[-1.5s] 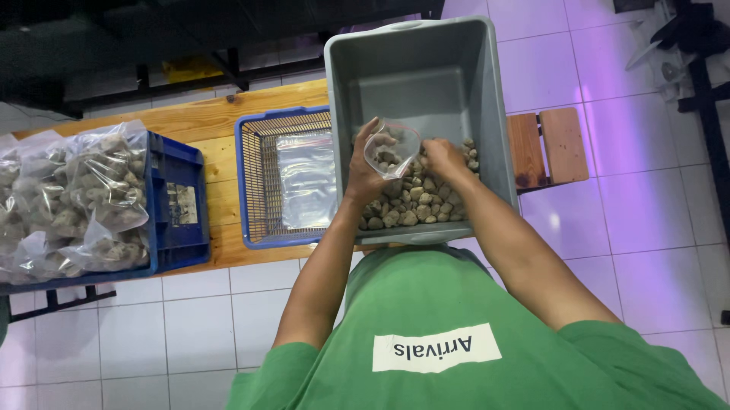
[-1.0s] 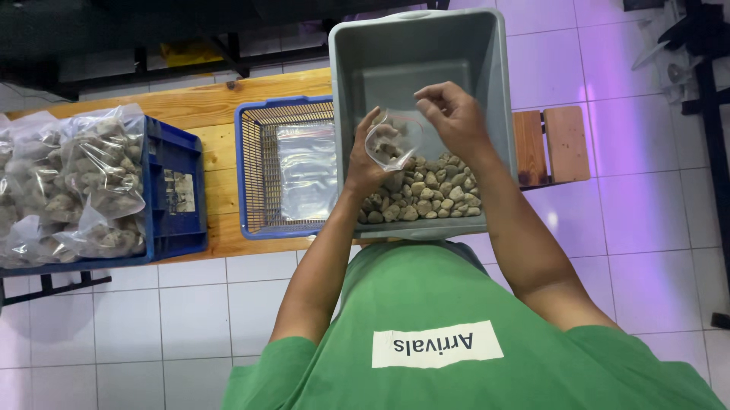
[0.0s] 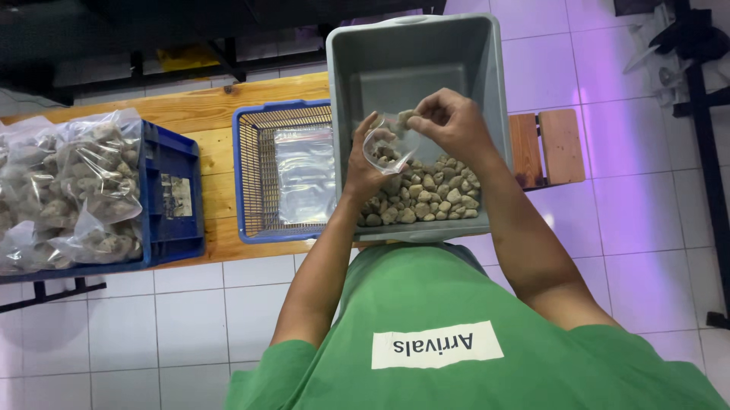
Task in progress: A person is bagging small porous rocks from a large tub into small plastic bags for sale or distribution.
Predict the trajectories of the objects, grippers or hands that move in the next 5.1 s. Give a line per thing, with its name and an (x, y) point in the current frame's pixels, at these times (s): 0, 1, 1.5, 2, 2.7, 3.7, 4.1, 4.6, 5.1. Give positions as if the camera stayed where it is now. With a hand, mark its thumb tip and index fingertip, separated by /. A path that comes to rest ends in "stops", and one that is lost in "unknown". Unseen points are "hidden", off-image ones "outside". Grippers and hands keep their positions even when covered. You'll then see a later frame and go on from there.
right hand: (412, 122)/(418, 114) (447, 150)/(450, 149) (437, 97)/(432, 94) (431, 168)/(429, 163) (434, 123)/(433, 112) (425, 115)/(422, 104) (456, 174)/(450, 158) (411, 127)/(416, 109) (435, 164)/(437, 159)

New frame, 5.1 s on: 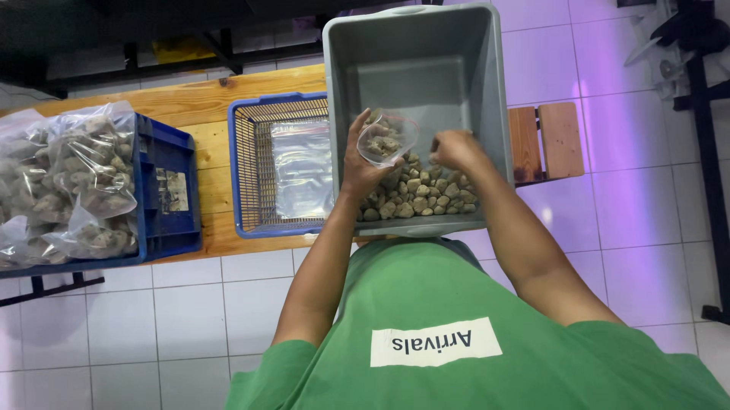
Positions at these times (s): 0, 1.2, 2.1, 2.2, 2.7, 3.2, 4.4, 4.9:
right hand: (432, 157)/(434, 153) (432, 148)/(437, 138) (428, 113)/(429, 104) (432, 146)/(434, 134) (421, 113)/(424, 97) (403, 149)/(402, 137) (404, 110)/(408, 88) (412, 154)/(410, 140)

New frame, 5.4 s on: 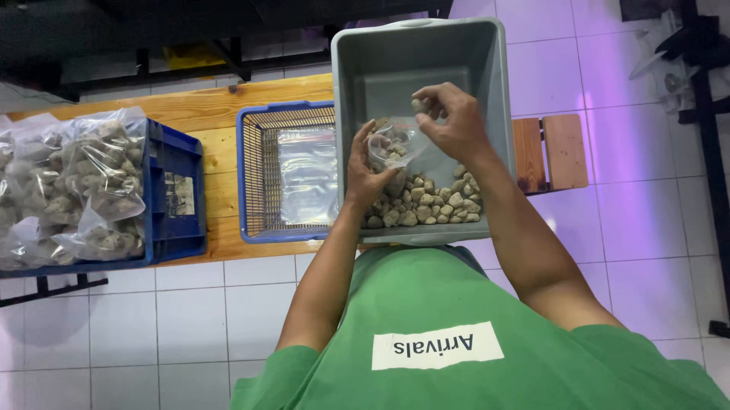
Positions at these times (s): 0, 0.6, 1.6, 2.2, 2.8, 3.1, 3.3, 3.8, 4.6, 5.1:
clear zip bag of rocks: (392, 145) (395, 146) (388, 148) (410, 153) (438, 141) (442, 143) (440, 142) (441, 140) (438, 143) (433, 143)
left hand: (404, 166)/(370, 120) (404, 165)/(369, 120) (403, 163)/(372, 117) (387, 121)/(395, 118) (408, 127)/(417, 113) (417, 142)/(422, 132) (409, 135)/(408, 134) (399, 134)/(402, 132) (414, 129)/(417, 125) (422, 132)/(416, 129)
right hand: (419, 116)/(417, 96) (421, 157)/(423, 150) (394, 161)/(399, 158) (432, 158)/(438, 157) (477, 125)/(475, 127) (478, 123)/(477, 122) (481, 123)/(478, 111) (482, 124)/(481, 99) (454, 126)/(456, 121) (442, 124)/(445, 123)

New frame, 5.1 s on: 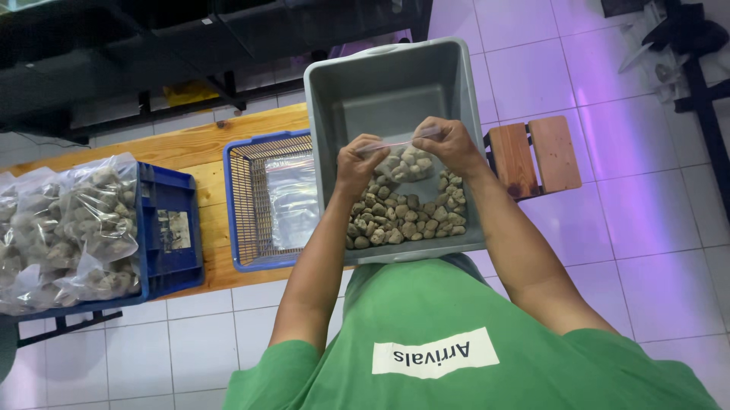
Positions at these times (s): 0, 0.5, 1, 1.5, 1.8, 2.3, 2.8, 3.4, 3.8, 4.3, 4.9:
clear zip bag of rocks: (405, 162) (404, 163) (389, 148) (371, 168) (368, 185) (377, 182) (378, 181) (373, 182) (376, 183) (387, 184) (395, 167)
left hand: (393, 151)/(388, 149) (394, 148)/(388, 148) (395, 196)/(390, 145) (350, 153)/(347, 147) (356, 171)/(349, 165) (362, 162)/(358, 163) (368, 166)/(366, 163) (372, 166)/(368, 165) (370, 164)/(370, 164) (370, 172)/(367, 170) (373, 131)/(365, 128)
right hand: (411, 143)/(414, 141) (404, 145)/(408, 144) (388, 117)/(393, 118) (371, 151)/(376, 150) (389, 169)/(392, 163) (392, 169)/(394, 164) (386, 165)/(390, 161) (377, 162)/(385, 164) (379, 165)/(385, 165) (412, 168)/(417, 165) (440, 190)/(394, 159)

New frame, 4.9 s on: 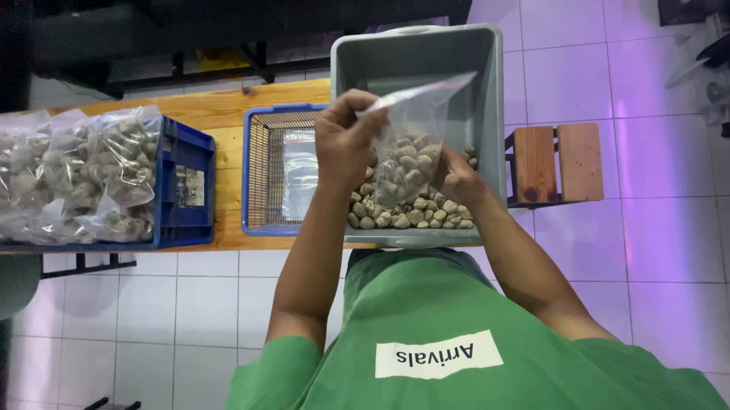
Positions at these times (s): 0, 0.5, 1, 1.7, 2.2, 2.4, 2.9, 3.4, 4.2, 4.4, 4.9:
clear zip bag of rocks: (408, 150) (335, 162) (264, 185) (187, 176) (80, 187) (32, 196) (13, 184) outside outside outside outside
left hand: (390, 110)/(383, 106) (301, 146)/(328, 148) (266, 180)/(279, 162) (203, 190)/(198, 166) (88, 201)/(87, 179) (56, 205)/(67, 184) (43, 181)/(49, 168) outside outside outside outside
right hand: (450, 178)/(409, 144) (357, 192)/(357, 164) (266, 199)/(271, 179) (208, 205)/(208, 185) (124, 224)/(133, 211) (68, 219)/(75, 211) (34, 198)/(38, 201) outside outside outside outside

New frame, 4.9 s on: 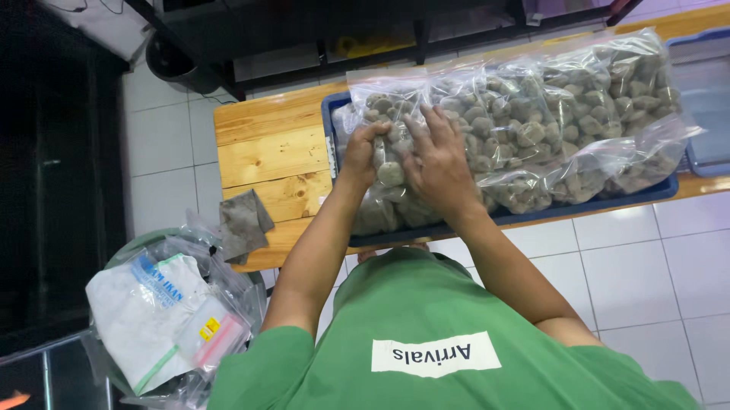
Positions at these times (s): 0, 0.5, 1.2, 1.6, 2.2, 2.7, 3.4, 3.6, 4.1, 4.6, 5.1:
left hand: (389, 126)/(385, 127) (385, 113)/(380, 101) (377, 116)/(373, 99) (392, 130)/(380, 107) (379, 128)/(358, 100) (382, 127)/(369, 102) (389, 127)/(373, 104) (454, 127)/(443, 93) (717, 140)/(670, 98) outside outside
right hand: (403, 151)/(404, 117) (394, 142)/(398, 110) (404, 144)/(395, 116) (427, 163)/(410, 145) (377, 168)/(393, 125) (383, 167)/(393, 127) (392, 165)/(393, 129) (473, 142)/(457, 108) (720, 156)/(664, 121) outside outside

